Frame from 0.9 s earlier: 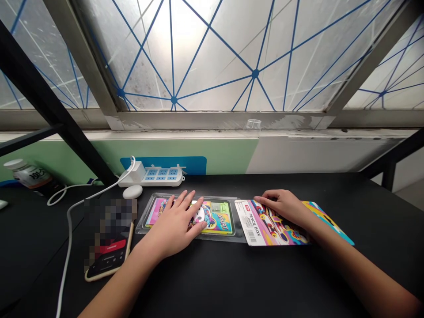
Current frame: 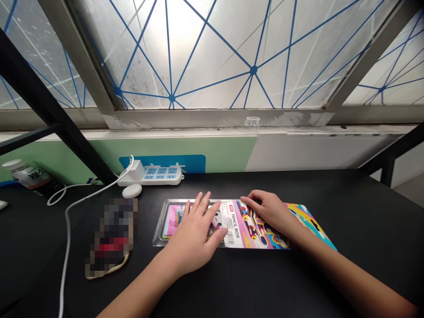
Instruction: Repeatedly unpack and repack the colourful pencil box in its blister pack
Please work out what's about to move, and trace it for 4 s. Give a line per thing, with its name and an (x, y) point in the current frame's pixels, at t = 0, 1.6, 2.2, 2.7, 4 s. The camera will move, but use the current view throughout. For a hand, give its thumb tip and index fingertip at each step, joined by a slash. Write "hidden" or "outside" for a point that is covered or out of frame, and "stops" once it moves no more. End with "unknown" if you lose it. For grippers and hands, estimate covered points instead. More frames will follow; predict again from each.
colourful pencil box: (205, 223) hidden (223, 236) (218, 252) (221, 246)
printed cardboard backing card: (275, 225) (227, 227) (235, 246) (228, 276) (232, 229)
clear plastic blister tray: (202, 223) hidden (223, 238) (221, 256) (226, 250)
left hand: (225, 228)/(221, 203) (172, 208)/(163, 192) (160, 236)/(158, 229) (162, 287)/(171, 270) (174, 241)/(170, 220)
right hand: (242, 197)/(250, 208) (257, 212)/(258, 196) unknown

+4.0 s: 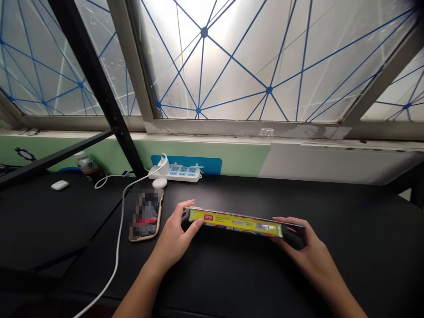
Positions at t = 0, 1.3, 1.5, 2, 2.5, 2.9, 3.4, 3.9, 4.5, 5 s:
colourful pencil box: (235, 223) (219, 233) (218, 238) (214, 207) (214, 207) (214, 207) (214, 200) (217, 199) (224, 239) (229, 252)
printed cardboard backing card: (243, 218) (278, 235) (282, 242) (320, 247) (241, 256) (224, 241) (227, 263) stops
clear plastic blister tray: (240, 224) (218, 231) (217, 233) (221, 200) stops
left hand: (198, 218)/(194, 203) (182, 233)/(183, 220) (213, 232)/(218, 210) (225, 215)/(220, 198) (222, 204)/(218, 192) (218, 202)/(220, 194) (214, 202)/(210, 190) (208, 199)/(204, 188) (200, 254)/(202, 226) (201, 253)/(192, 211)
right hand: (274, 234)/(280, 220) (277, 249)/(275, 230) (234, 252)/(235, 224) (291, 241)/(268, 216) (208, 288)/(196, 254) (204, 248)/(201, 241) (235, 204)/(233, 192) (239, 199)/(237, 196) (261, 258)/(249, 246) (266, 242)/(259, 230)

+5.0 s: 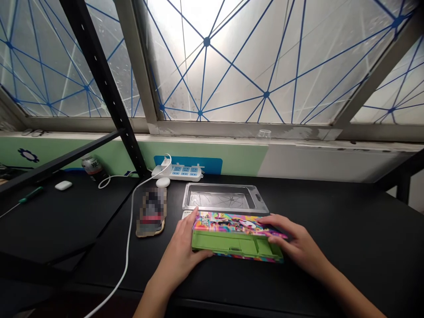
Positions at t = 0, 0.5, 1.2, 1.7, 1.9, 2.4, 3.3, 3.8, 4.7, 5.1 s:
colourful pencil box: (236, 238) (235, 230) (233, 231) (229, 231) (229, 232) (231, 244) (244, 251) (241, 243) (225, 199) (219, 200)
printed cardboard backing card: (235, 256) (235, 256) (235, 256) (235, 256) (235, 256) (235, 256) (235, 256) (235, 256) (235, 256) (231, 238)
left hand: (206, 247)/(197, 208) (208, 246)/(190, 206) (204, 232)/(201, 220) (209, 250)/(194, 207) (208, 251)/(193, 206) (208, 246)/(197, 212) (200, 237)/(198, 217) (200, 237)/(194, 212) (208, 201)/(200, 191) (223, 198)/(214, 185)
right hand: (267, 235)/(260, 225) (274, 218)/(268, 216) (268, 227)/(265, 214) (228, 227)/(228, 221) (227, 222)/(229, 222) (232, 220)/(233, 218) (283, 265)/(276, 237) (274, 257)/(275, 232) (249, 205)/(244, 198) (222, 268)/(212, 231)

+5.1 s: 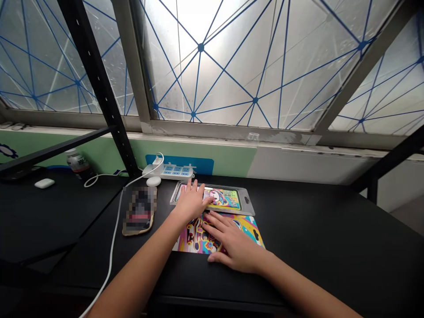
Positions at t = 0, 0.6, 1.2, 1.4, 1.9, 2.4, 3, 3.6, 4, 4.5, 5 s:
colourful pencil box: (212, 198) (212, 198) (204, 195) (207, 197) (207, 198) (209, 199) (219, 205) (220, 209) (200, 209) hidden hidden
printed cardboard backing card: (219, 234) (231, 246) (264, 210) (267, 212) (271, 213) (268, 212) (257, 214) (265, 214) (246, 213) (230, 209) (229, 210)
clear plastic blister tray: (213, 199) (213, 199) (205, 198) (206, 200) (207, 201) (208, 202) (217, 208) (218, 210) (198, 208) hidden hidden
left hand: (213, 196)/(204, 184) (205, 195)/(196, 184) (204, 197)/(200, 186) (204, 199)/(202, 187) (204, 201)/(202, 188) (204, 200)/(202, 188) (221, 203)/(218, 189) (191, 178)/(197, 178) (178, 175)/(192, 177) (194, 187)/(191, 179) (192, 189)/(187, 181)
right hand: (208, 263)/(201, 228) (223, 228)/(227, 225) (251, 195)/(260, 204) (255, 197)/(261, 204) (259, 196)/(264, 202) (256, 194)/(262, 202) (247, 196)/(251, 202) (254, 205)/(254, 195) (238, 203)/(239, 189) (226, 196)/(228, 188) (239, 200)/(243, 199)

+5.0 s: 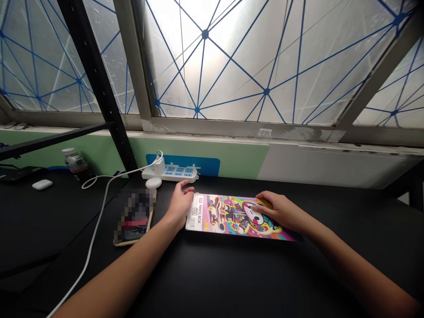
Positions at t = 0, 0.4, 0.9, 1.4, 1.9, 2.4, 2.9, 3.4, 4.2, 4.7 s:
colourful pencil box: hidden hidden (223, 211) (229, 214) (231, 206) (223, 205) (215, 205) (208, 204) (218, 202) (218, 202)
printed cardboard backing card: (240, 217) (236, 207) (227, 225) (230, 232) (232, 190) (227, 205) (230, 206) (263, 208) (303, 195) (349, 196)
clear plastic blister tray: hidden hidden (227, 213) (232, 217) (235, 208) (224, 207) (215, 206) (207, 206) (224, 207) (224, 207)
left hand: (195, 192)/(189, 183) (190, 176)/(194, 184) (210, 193)/(207, 194) (219, 221)/(214, 194) (222, 216)/(218, 180) (216, 219)/(221, 207) (226, 223)/(212, 189) (224, 220)/(212, 192) (204, 199)/(202, 187) (208, 201)/(205, 188)
right hand: (251, 205)/(255, 204) (255, 199)/(264, 196) (253, 229)/(249, 222) (244, 227)/(241, 203) (248, 225)/(248, 187) (241, 222)/(234, 214) (241, 237)/(230, 208) (232, 237)/(225, 200) (286, 210)/(257, 197) (311, 206)/(278, 185)

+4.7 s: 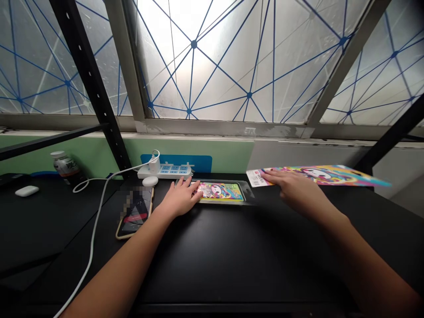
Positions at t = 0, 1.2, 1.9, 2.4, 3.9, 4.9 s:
colourful pencil box: (212, 192) (212, 192) (215, 189) (211, 187) (233, 233) (230, 224)
printed cardboard backing card: (315, 176) (223, 219) stops
left hand: (203, 190)/(200, 180) (206, 191)/(201, 181) (205, 189)/(199, 177) (195, 188)/(194, 171) (202, 248)/(183, 203) (197, 233)/(194, 223)
right hand: (288, 186)/(262, 173) (193, 238)/(187, 222) (228, 194)/(226, 184) (230, 189)/(229, 180) (261, 198)/(250, 196) (256, 214)/(256, 208)

